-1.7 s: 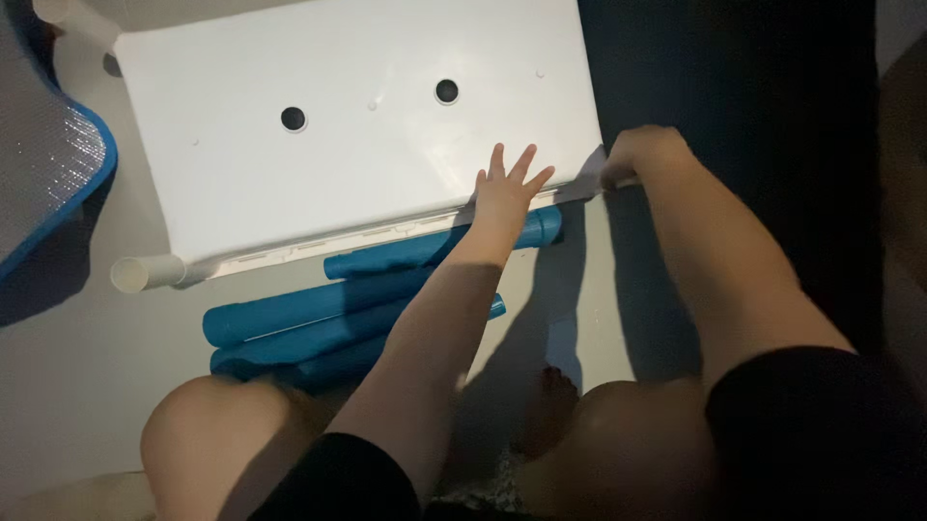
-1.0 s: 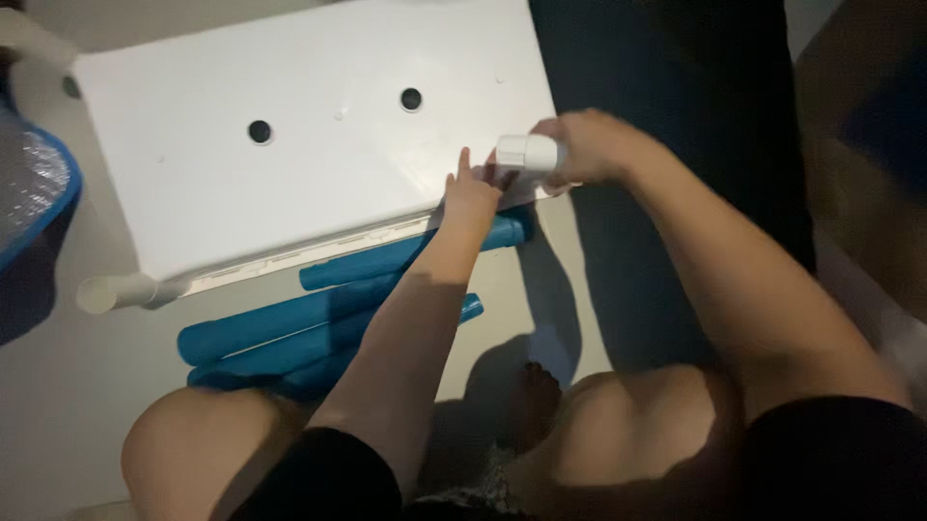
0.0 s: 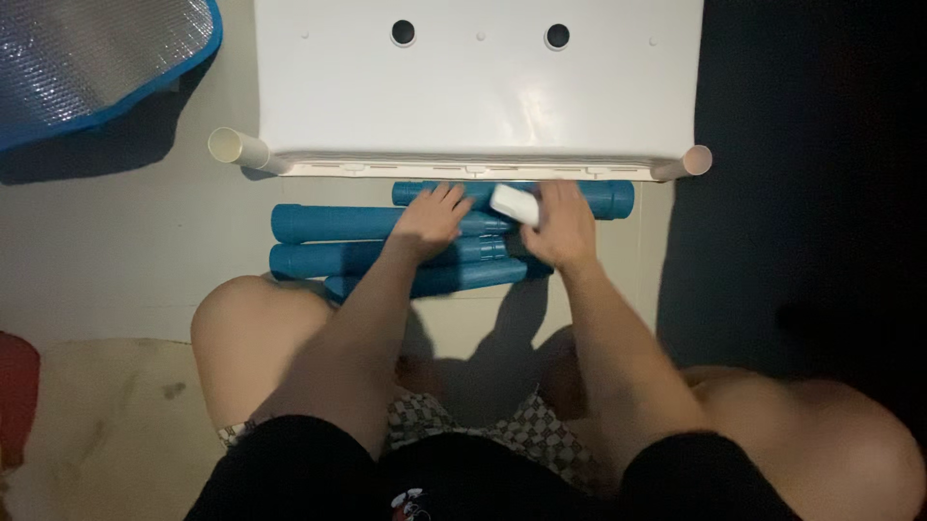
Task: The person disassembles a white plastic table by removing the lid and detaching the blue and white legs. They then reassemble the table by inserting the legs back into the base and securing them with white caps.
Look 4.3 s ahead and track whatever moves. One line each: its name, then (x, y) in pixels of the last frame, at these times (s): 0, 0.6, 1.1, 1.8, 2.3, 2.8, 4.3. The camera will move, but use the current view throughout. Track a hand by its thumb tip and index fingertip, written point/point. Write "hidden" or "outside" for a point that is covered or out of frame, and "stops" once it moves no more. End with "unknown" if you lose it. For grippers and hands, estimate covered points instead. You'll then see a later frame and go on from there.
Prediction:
short white tube cap: (516, 204) (531, 230) (527, 225) (495, 211) stops
short white tube cap: (237, 148) (237, 148) (237, 148) (236, 129) (235, 120) (234, 128) (254, 139)
left hand: (459, 227)/(470, 192) (439, 219)/(448, 201) (441, 215)/(449, 201) (278, 131)/(265, 102) (279, 140)/(275, 117) (237, 148)/(255, 147) (257, 154)/(273, 148)
right hand: (530, 226)/(538, 191) (543, 256)/(559, 224) (531, 243)/(550, 210) (378, 160)/(335, 118) (347, 168)/(314, 124) (341, 184)/(302, 127) (339, 195)/(301, 129)

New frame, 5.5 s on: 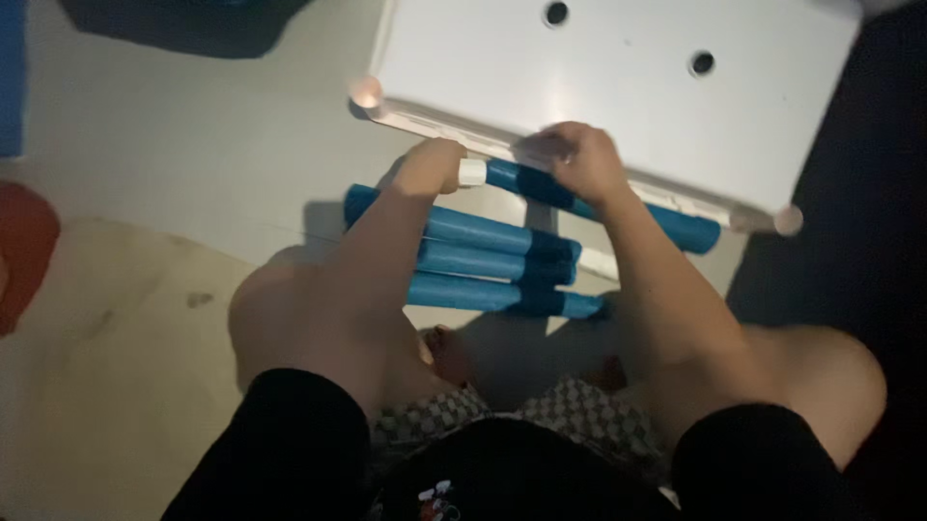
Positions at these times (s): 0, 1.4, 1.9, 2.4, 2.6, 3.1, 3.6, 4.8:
short white tube cap: (597, 263) (466, 178) (497, 164) stops
short white tube cap: (466, 172) (449, 151) (420, 149) stops
left hand: (449, 182)/(458, 167) (444, 166)/(438, 129) (482, 130)/(516, 69) (513, 95)/(508, 84) (594, 82)/(603, 43) (663, 127)/(712, 43) (665, 115)/(695, 69) (663, 109)/(704, 56)
right hand: (559, 158)/(544, 138) (484, 187)/(473, 158) (557, 111)/(562, 59) (544, 128)/(551, 85) (644, 74)/(632, 41) outside outside outside

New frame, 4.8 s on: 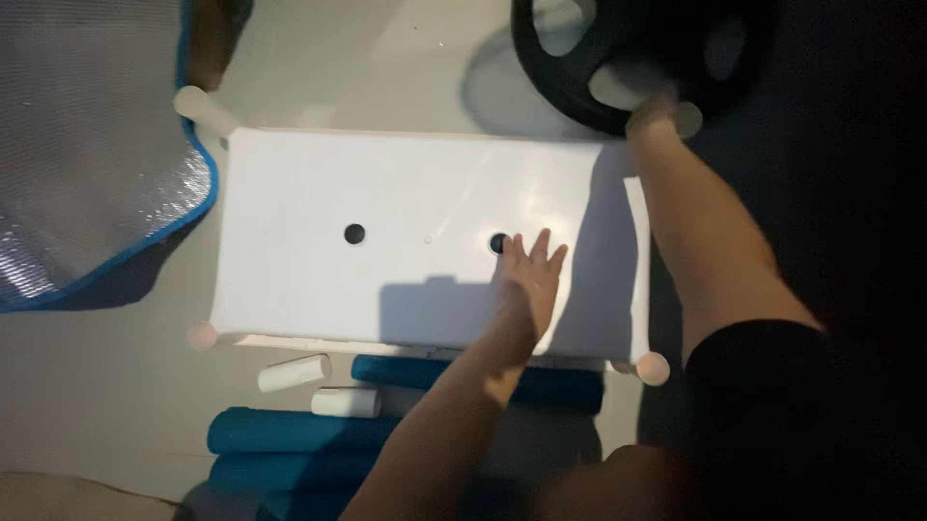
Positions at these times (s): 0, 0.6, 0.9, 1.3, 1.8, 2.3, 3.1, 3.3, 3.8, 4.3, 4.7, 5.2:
white plastic tub: (427, 240) (427, 240) (427, 240) (427, 240) (427, 240) (427, 240) (427, 240) (435, 256) (442, 265) (433, 263) (433, 263) (425, 268)
short white tube cap: (678, 120) (691, 126) (685, 130) (698, 114) (690, 110) (692, 122) (710, 126) (706, 140) (734, 159) (730, 166) (695, 169) (712, 179)
left hand: (530, 297)/(559, 244) (537, 280)/(562, 246) (528, 280)/(561, 244) (524, 288)/(560, 249) (531, 294)/(557, 248) (521, 293)/(552, 244) (522, 300)/(560, 249) (528, 310)/(555, 238) (504, 310)/(542, 225) (484, 292)/(538, 221) (488, 285)/(542, 214) (481, 297)/(540, 227)
right hand: (651, 147)/(655, 124) (663, 145)/(671, 131) (665, 156)/(666, 145) (665, 153)/(677, 131) (663, 150)/(676, 135) (662, 137)/(678, 132) (673, 143)/(685, 139) (670, 151)/(683, 146) (675, 189)/(691, 178) (689, 184)/(702, 184) (684, 184)/(717, 127) (680, 192)/(726, 168)

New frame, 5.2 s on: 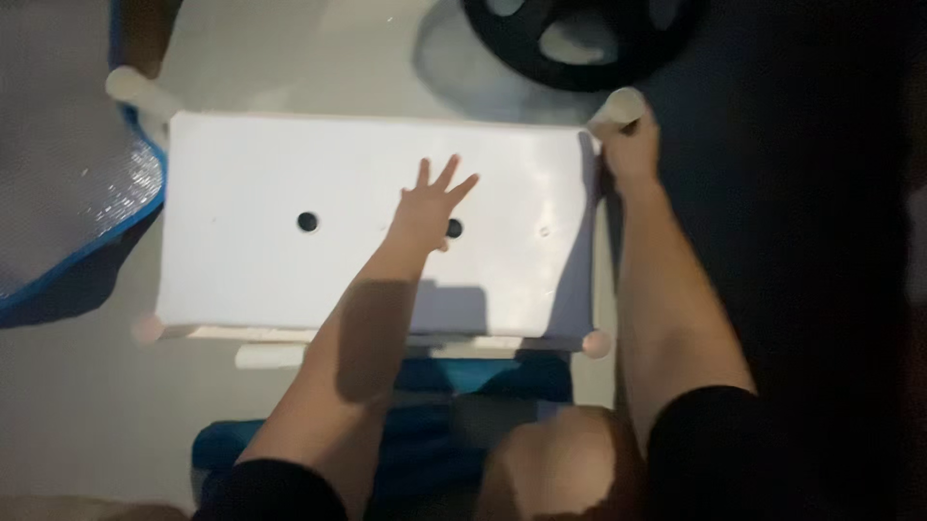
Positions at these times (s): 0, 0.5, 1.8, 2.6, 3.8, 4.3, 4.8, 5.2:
white plastic tub: (382, 229) (393, 229) (371, 222) (380, 234) (361, 229) (357, 233) (369, 204) (378, 206)
short white tube cap: (620, 110) (620, 110) (584, 57) (567, 46) (533, 24) (515, 28) (465, 286) (468, 345)
left hand: (441, 252)/(478, 177) (448, 240)/(475, 170) (544, 92)/(587, 75) (540, 56)/(556, 45) (520, 51)/(542, 34) (510, 58)/(548, 27) (453, 307)/(466, 276) (452, 346)/(470, 334)
right hand: (593, 125)/(627, 97) (590, 114)/(607, 88) (598, 90)/(585, 92) (578, 79)/(574, 92) (556, 62)/(558, 78) (555, 64)/(564, 77) (604, 37)/(597, 45) (583, 64)/(602, 56)

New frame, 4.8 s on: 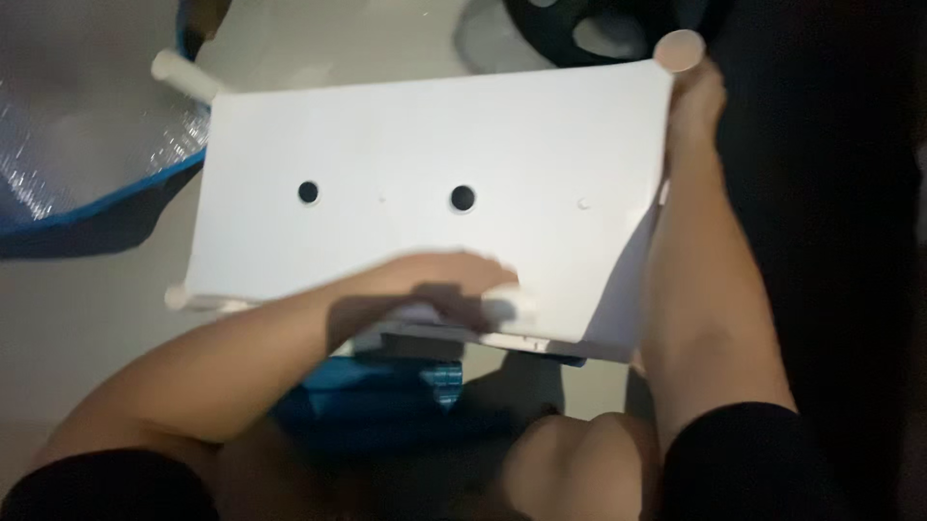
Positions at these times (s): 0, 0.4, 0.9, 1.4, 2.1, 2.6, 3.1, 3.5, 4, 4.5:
white plastic tub: (413, 203) (434, 204) (456, 200) (443, 195) (402, 176) (427, 176) (431, 180) (407, 190) (414, 200) (414, 207)
short white tube cap: (504, 307) (494, 367) (506, 334) (483, 298) (425, 295) stops
short white tube cap: (183, 75) (183, 75) (183, 75) (183, 75) (183, 75) (183, 75) (6, 168) (22, 185) (46, 178) (25, 174)
left hand: (489, 330)/(506, 296) (478, 366)/(499, 357) (488, 338)/(515, 320) (466, 309)/(478, 287) (309, 69)/(292, 73) (361, 41)/(352, 39) (144, 63)/(123, 54) (101, 125)/(43, 86) (113, 125)/(92, 114) (155, 159)/(123, 129)
right hand: (701, 51)/(688, 60) (675, 78)/(695, 73) (697, 117)/(718, 95) (733, 100)/(748, 69) (739, 78)/(769, 21) (431, 52)/(448, 51) (362, 50)/(371, 31) (271, 72)/(311, 57) (199, 63)/(223, 55) (179, 65)/(209, 67)

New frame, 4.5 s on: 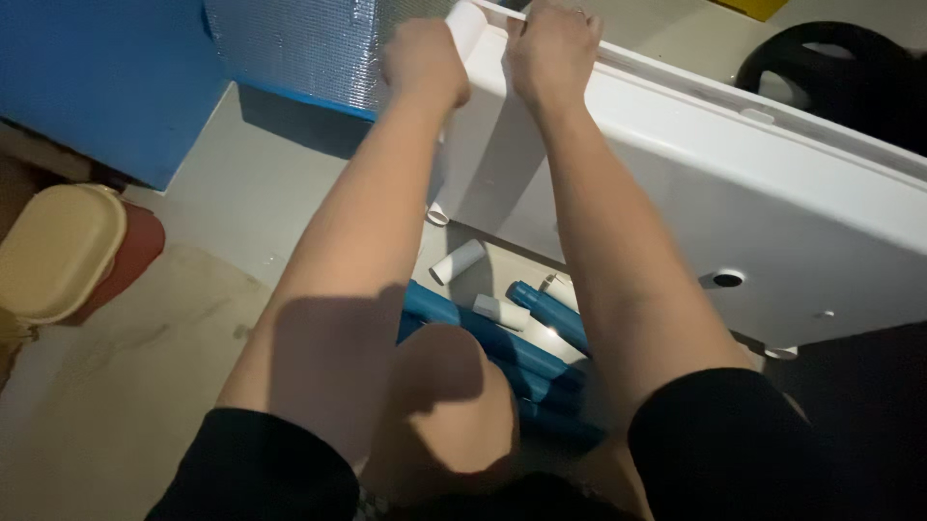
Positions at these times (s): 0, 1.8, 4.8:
white plastic tub: (645, 210) (657, 214) (708, 178)
short white tube cap: (398, 61) (420, 75) (477, 286)
left hand: (446, 86)/(435, 52) (450, 82)/(448, 61) (554, 124)/(551, 47)
right hand: (516, 16)/(533, 26) (527, 15)/(538, 28) (719, 111)/(737, 110)

